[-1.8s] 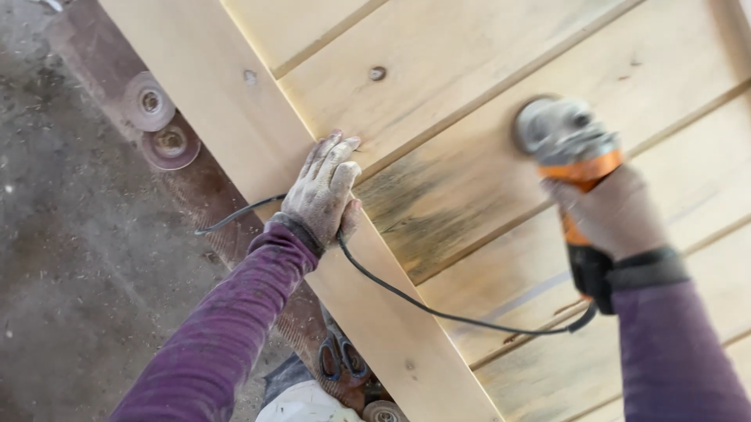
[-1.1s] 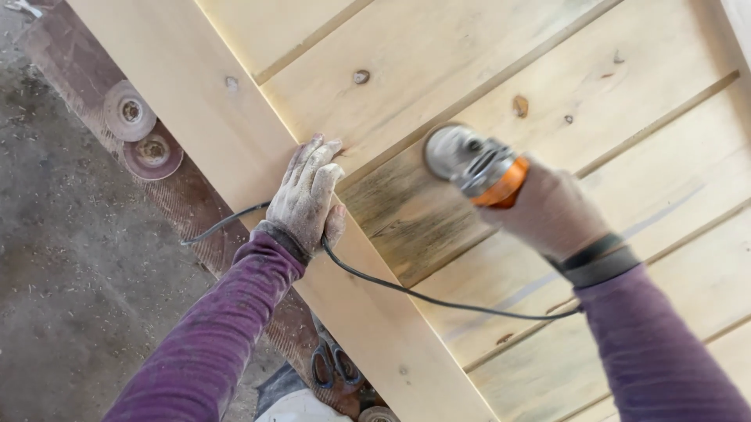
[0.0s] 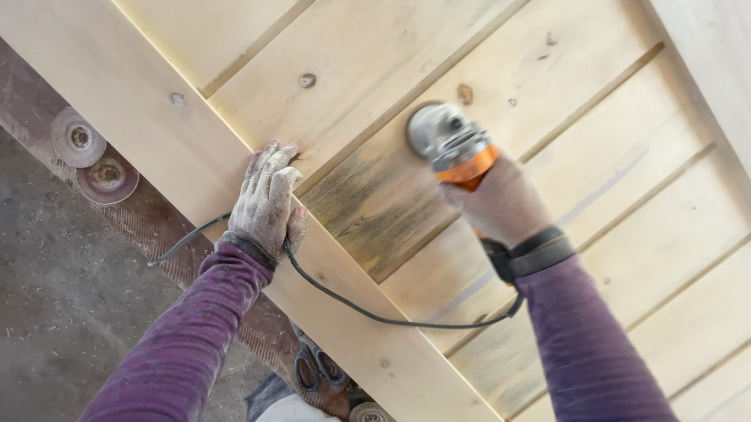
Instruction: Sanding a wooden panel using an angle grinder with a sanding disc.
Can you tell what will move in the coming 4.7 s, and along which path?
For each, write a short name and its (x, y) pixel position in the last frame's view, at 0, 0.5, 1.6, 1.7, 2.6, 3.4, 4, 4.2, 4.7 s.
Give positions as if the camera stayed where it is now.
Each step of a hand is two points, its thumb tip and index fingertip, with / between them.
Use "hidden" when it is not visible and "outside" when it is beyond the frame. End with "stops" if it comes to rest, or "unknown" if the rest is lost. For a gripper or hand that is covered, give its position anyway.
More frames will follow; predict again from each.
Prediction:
orange and black angle grinder: (467, 166) (522, 193) (478, 232) (460, 246) (394, 288) (586, 222) (645, 42) (642, 9) (686, 101)
left hand: (293, 207)/(295, 178) (300, 209)/(298, 177) (293, 206)/(293, 177) (290, 200)/(288, 176) (287, 220)/(286, 183) (373, 259)/(392, 201) stops
right hand: (447, 185)/(462, 167) (495, 214)/(504, 188) (461, 246)/(482, 224) (434, 262)/(461, 240) (368, 307)/(401, 280) (550, 235)/(573, 213) (615, 61)/(620, 63) (608, 32)/(614, 38) (646, 115)/(650, 119)

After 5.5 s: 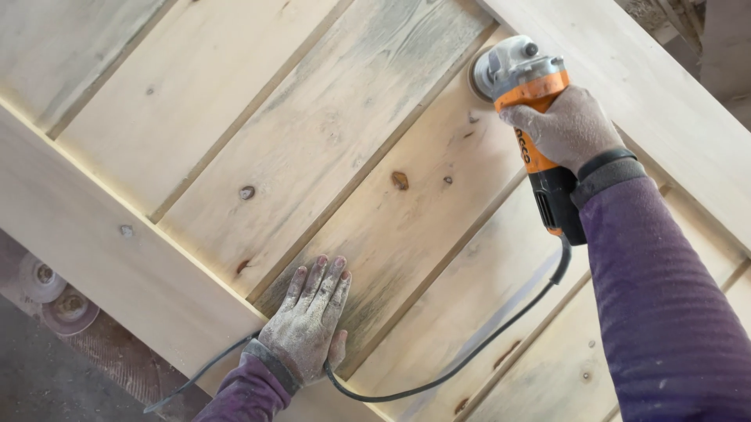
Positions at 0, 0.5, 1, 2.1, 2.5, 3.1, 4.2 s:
orange and black angle grinder: (532, 91) (459, 155) (450, 178) (487, 179) (432, 262) (582, 123) (465, 309)
right hand: (508, 110)/(523, 108) (444, 177)/(457, 159) (441, 211)/(445, 190) (470, 204)/(483, 186) (433, 292)/(443, 262) (556, 147)/(566, 139) (457, 334)/(477, 304)

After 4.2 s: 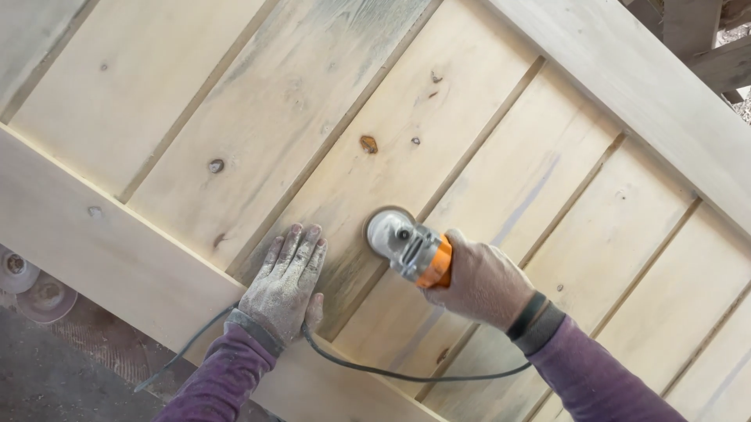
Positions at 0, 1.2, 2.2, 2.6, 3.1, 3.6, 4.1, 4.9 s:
orange and black angle grinder: (434, 261) (532, 137) (394, 339) (388, 384) outside (499, 389) (582, 252) (506, 356)
left hand: (314, 299)/(316, 237) (373, 282)/(391, 229) (271, 359)/(252, 306) (284, 362)/(265, 320) (312, 385)/(307, 341) (349, 395)/(357, 348) (348, 385)/(359, 338) (345, 387)/(355, 337)
right hand: (428, 285)/(446, 256) (509, 158)/(520, 143) (378, 362)/(404, 332) (374, 406)/(400, 377) outside (480, 400)/(503, 377) (559, 271)/(566, 259) (488, 371)/(507, 347)

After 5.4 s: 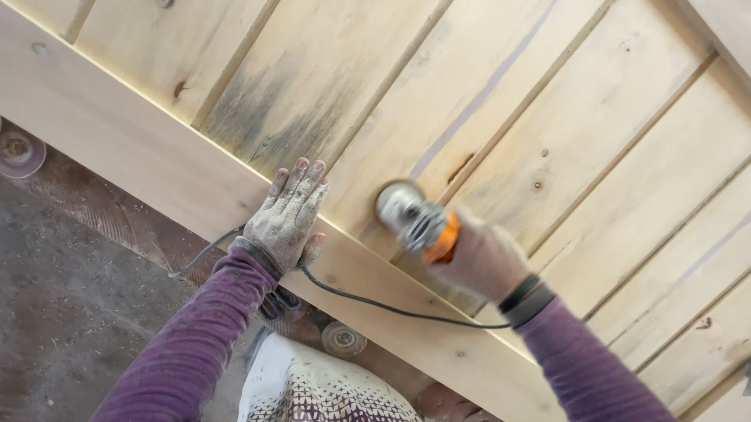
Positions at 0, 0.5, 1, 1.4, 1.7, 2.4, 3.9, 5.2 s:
orange and black angle grinder: (440, 239) (448, 196) (433, 257) (510, 189) (440, 226) (471, 224) (521, 50) (474, 86)
left hand: (319, 233)/(324, 178) (316, 239)/(318, 181) (315, 235)/(314, 182) (318, 235)/(313, 176) (321, 234)/(320, 174) (317, 232)/(313, 173) (318, 220)/(312, 159) (317, 227)/(326, 177)
right hand: (435, 258)/(451, 233) (429, 209)/(442, 174) (433, 274)/(452, 247) (469, 213)/(471, 193) (430, 243)/(451, 219) (451, 248)/(474, 224) (497, 77)/(510, 64) (453, 113)/(463, 83)

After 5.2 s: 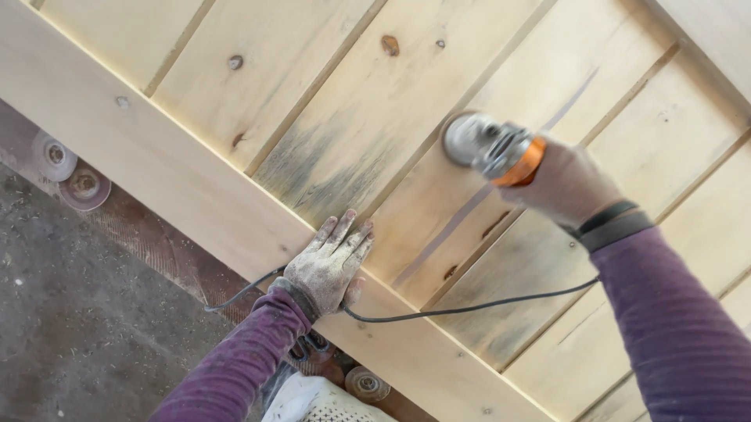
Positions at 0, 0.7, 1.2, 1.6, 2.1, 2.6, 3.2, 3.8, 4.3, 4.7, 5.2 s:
orange and black angle grinder: (519, 164) (638, 29) (688, 77) (696, 103) (635, 37) (565, 100) (502, 176) (644, 16) (703, 82) (652, 147) (561, 229)
left hand: (356, 282)/(369, 235) (358, 274)/(372, 229) (356, 270)/(368, 227) (357, 272)/(368, 227) (357, 271)/(370, 228) (355, 269)/(369, 227) (367, 273)/(382, 220) (428, 249)/(449, 196) (433, 247)/(449, 195) (432, 247)/(449, 194) (423, 247)/(430, 185)
right hand: (498, 188)/(508, 159) (609, 53)/(626, 51) (652, 94)/(663, 92) (661, 115)/(672, 113) (602, 56)/(624, 47) (541, 124)/(558, 109) (493, 205)/(508, 176) (606, 50)/(630, 36) (660, 101)/(678, 102) (618, 163)/(632, 153) (539, 244)/(557, 223)

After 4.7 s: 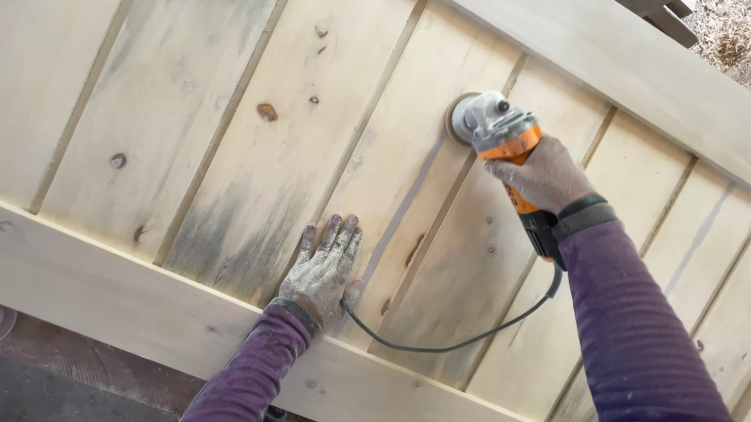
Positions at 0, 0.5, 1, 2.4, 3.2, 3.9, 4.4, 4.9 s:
orange and black angle grinder: (510, 145) (461, 236) (445, 240) (415, 230) (497, 102) (397, 279) (481, 144) (569, 281)
left hand: (357, 284)/(357, 230) (345, 288)/(332, 228) (362, 302)/(344, 242) (337, 316)/(312, 255) (353, 324)/(348, 267) (309, 318)/(281, 266) (352, 329)/(352, 274) (350, 324)/(362, 273)
right hand: (488, 165)/(500, 153) (446, 255)/(457, 231) (438, 267)/(443, 239) (405, 253)/(415, 224) (473, 132)/(487, 120) (395, 297)/(410, 268) (462, 178)/(470, 158) (552, 295)/(552, 287)

